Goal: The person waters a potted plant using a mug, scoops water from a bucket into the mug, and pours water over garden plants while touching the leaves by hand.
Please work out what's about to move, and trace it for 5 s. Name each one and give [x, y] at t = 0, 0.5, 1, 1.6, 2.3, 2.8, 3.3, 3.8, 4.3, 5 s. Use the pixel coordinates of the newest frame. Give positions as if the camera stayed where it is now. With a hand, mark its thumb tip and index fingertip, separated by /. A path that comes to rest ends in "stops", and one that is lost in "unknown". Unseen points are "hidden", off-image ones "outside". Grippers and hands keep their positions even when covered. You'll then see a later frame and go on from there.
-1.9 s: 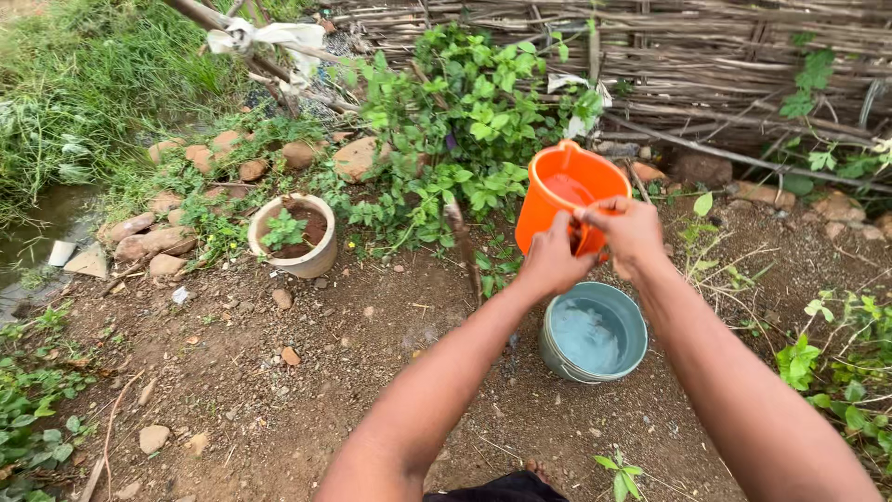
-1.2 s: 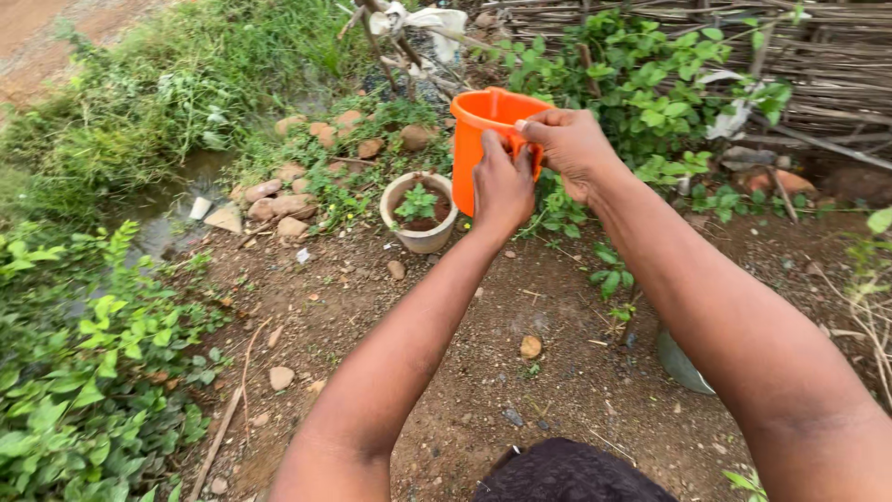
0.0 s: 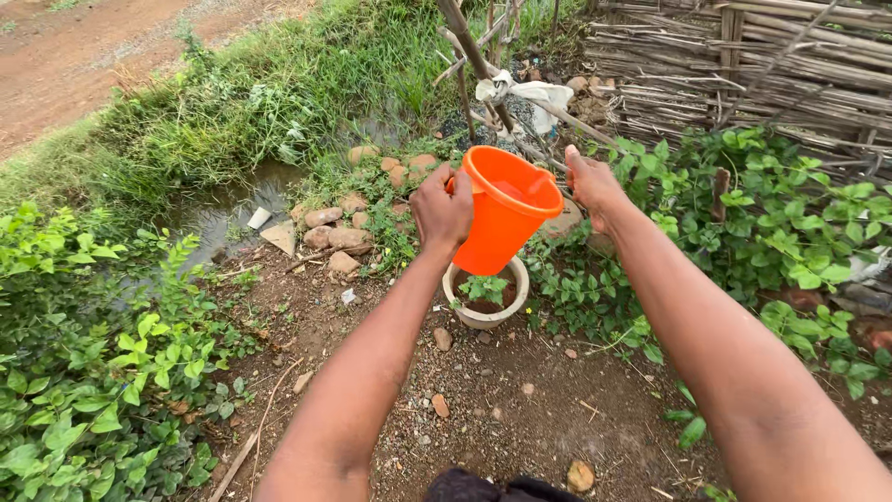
orange plastic mug: [502, 209] [481, 178] [464, 173] [473, 171] [468, 173] [461, 176] [449, 174] [451, 173] [454, 180] [462, 185]
left hand: [459, 171]/[455, 191] [435, 119]/[421, 143] [432, 105]/[415, 129] [451, 102]/[438, 127] [447, 107]/[436, 131] [440, 107]/[428, 132] [421, 108]/[410, 131] [419, 107]/[412, 131] [429, 113]/[422, 136] [441, 117]/[433, 139]
right hand: [568, 148]/[564, 175] [541, 126]/[522, 145] [521, 133]/[496, 150] [526, 134]/[506, 156] [521, 137]/[499, 159] [516, 140]/[493, 162] [510, 138]/[498, 160] [515, 145]/[490, 163] [514, 154]/[487, 172] [520, 158]/[491, 174]

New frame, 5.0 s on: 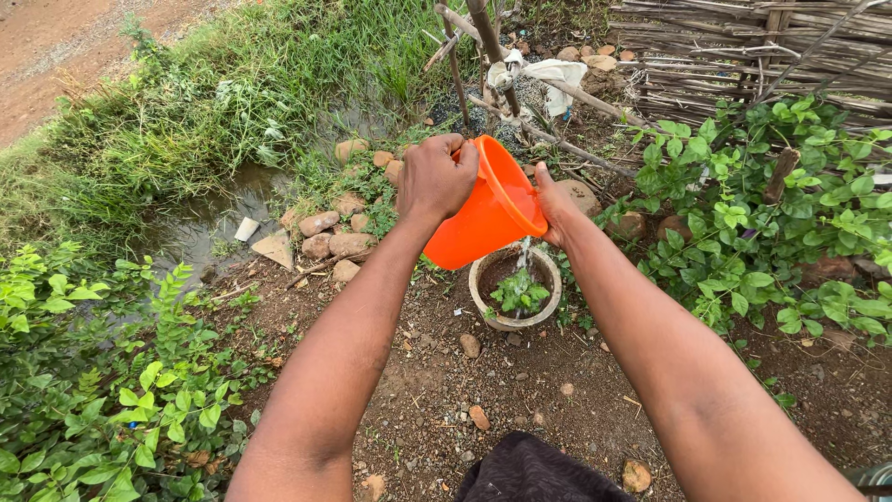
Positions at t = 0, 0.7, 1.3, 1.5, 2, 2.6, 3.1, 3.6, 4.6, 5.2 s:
orange plastic mug: [486, 205] [490, 204] [493, 203] [495, 203] [497, 203] [499, 204] stops
left hand: [467, 142]/[457, 167] [473, 142]/[460, 167] [477, 143]/[466, 167] [479, 143]/[468, 169] [483, 144]/[471, 168] [486, 145]/[472, 170] [491, 147]/[477, 171] [492, 148]/[479, 171] stops
right hand: [541, 163]/[508, 182] [547, 162]/[516, 182] [549, 162]/[518, 180] [549, 162]/[517, 180] [551, 161]/[519, 179] [552, 161]/[520, 179] [555, 165]/[523, 181] [561, 167]/[532, 187] stops

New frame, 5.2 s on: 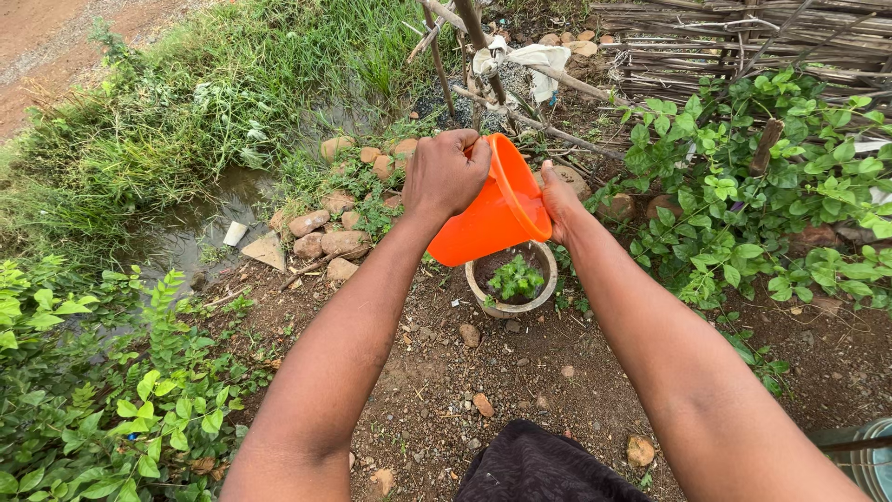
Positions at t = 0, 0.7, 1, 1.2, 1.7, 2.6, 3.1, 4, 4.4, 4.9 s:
left hand: [480, 138]/[470, 160] [485, 140]/[480, 156] [491, 139]/[482, 160] [496, 138]/[489, 154] [497, 137]/[495, 146] [500, 135]/[497, 136] [499, 138]/[497, 141] [497, 139]/[495, 141] stops
right hand: [548, 161]/[515, 180] [547, 163]/[510, 181] [551, 161]/[516, 179] [552, 162]/[517, 179] [549, 165]/[515, 181] [548, 164]/[514, 180] [546, 164]/[512, 180] [538, 167]/[503, 182] stops

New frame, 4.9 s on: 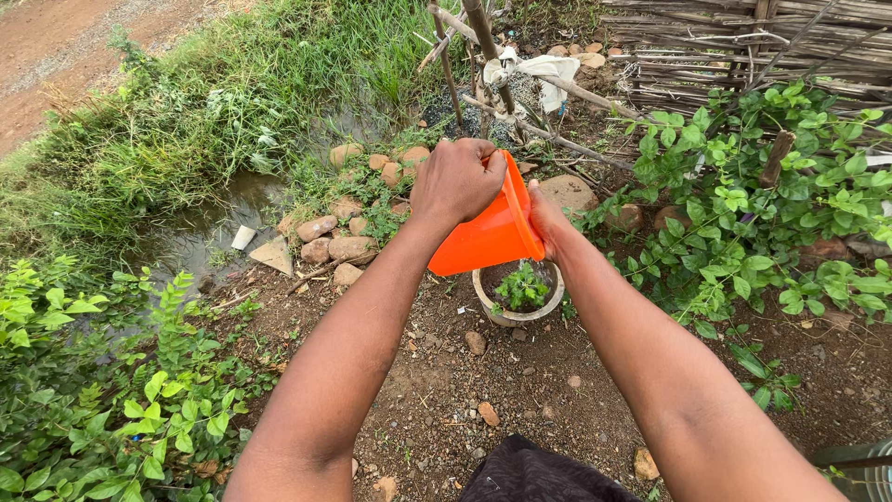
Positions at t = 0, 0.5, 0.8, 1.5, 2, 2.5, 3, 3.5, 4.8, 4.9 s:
left hand: [497, 155]/[497, 155] [503, 156]/[500, 151] [503, 158]/[502, 155] [501, 158]/[501, 154] [500, 152]/[501, 151] [505, 150]/[503, 149] [512, 149]/[510, 149] [514, 151]/[513, 150] [521, 141]/[520, 141] [520, 140]/[521, 140]
right hand: [534, 180]/[499, 195] [537, 179]/[501, 193] [535, 182]/[502, 195] [537, 186]/[501, 200] [541, 184]/[503, 200] [545, 185]/[508, 201] [548, 186]/[512, 198] [549, 188]/[514, 199] [551, 195]/[516, 207] [549, 196]/[517, 206]

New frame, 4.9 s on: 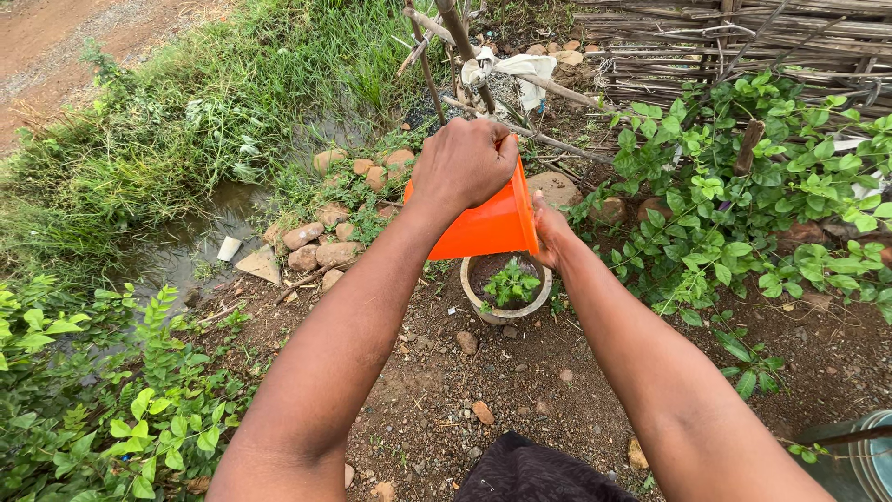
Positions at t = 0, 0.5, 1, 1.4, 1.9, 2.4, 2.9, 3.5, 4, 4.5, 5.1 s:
orange plastic mug: [477, 206] [474, 204] [474, 203] [473, 201] [474, 198] [476, 198] [478, 199] [502, 201] [573, 223] [658, 304] [846, 361]
left hand: [508, 139]/[508, 139] [511, 133]/[505, 139] [515, 133]/[508, 141] [518, 134]/[509, 145] [525, 135]/[515, 146] [538, 141]/[524, 153] [540, 146]/[527, 156] [575, 156]/[570, 155] [630, 181]/[613, 190] [659, 259]/[628, 270] [810, 316]/[769, 338]
right hand: [538, 193]/[506, 204] [518, 209]/[511, 199] [519, 210]/[511, 192] [519, 188]/[504, 183] [517, 179]/[500, 180] [526, 174]/[502, 182] [521, 180]/[500, 187] [548, 183]/[525, 190] [619, 204]/[599, 206] [746, 287]/[723, 296] outside

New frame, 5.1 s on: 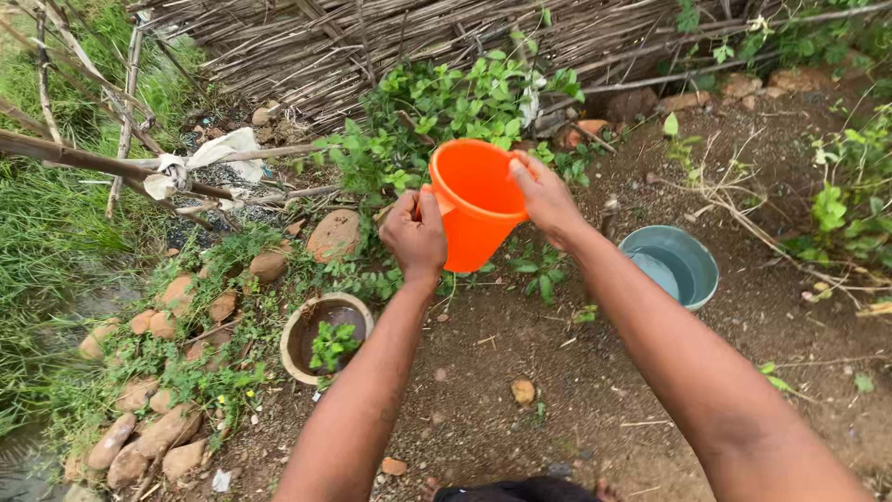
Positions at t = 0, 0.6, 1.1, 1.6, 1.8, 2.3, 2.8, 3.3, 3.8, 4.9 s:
orange plastic mug: [475, 204] [680, 166] [715, 184] [735, 214] [732, 216] [695, 274] [676, 305] [673, 293] [647, 292] [656, 298]
left hand: [424, 189]/[422, 218] [659, 149]/[643, 171] [702, 149]/[691, 170] [707, 187]/[702, 201] [701, 222]/[687, 219] [663, 286]/[643, 272] [648, 324]/[626, 294] [653, 323]/[626, 296] [642, 320]/[611, 289] [642, 320]/[611, 292]
right hand: [515, 164]/[510, 154] [743, 112]/[707, 114] [774, 148]/[745, 155] [756, 209]/[754, 202] [747, 223]/[754, 214] [703, 277]/[720, 270] [683, 313]/[697, 310] [675, 306]/[686, 296] [649, 303]/[651, 290] [661, 316]/[666, 307]

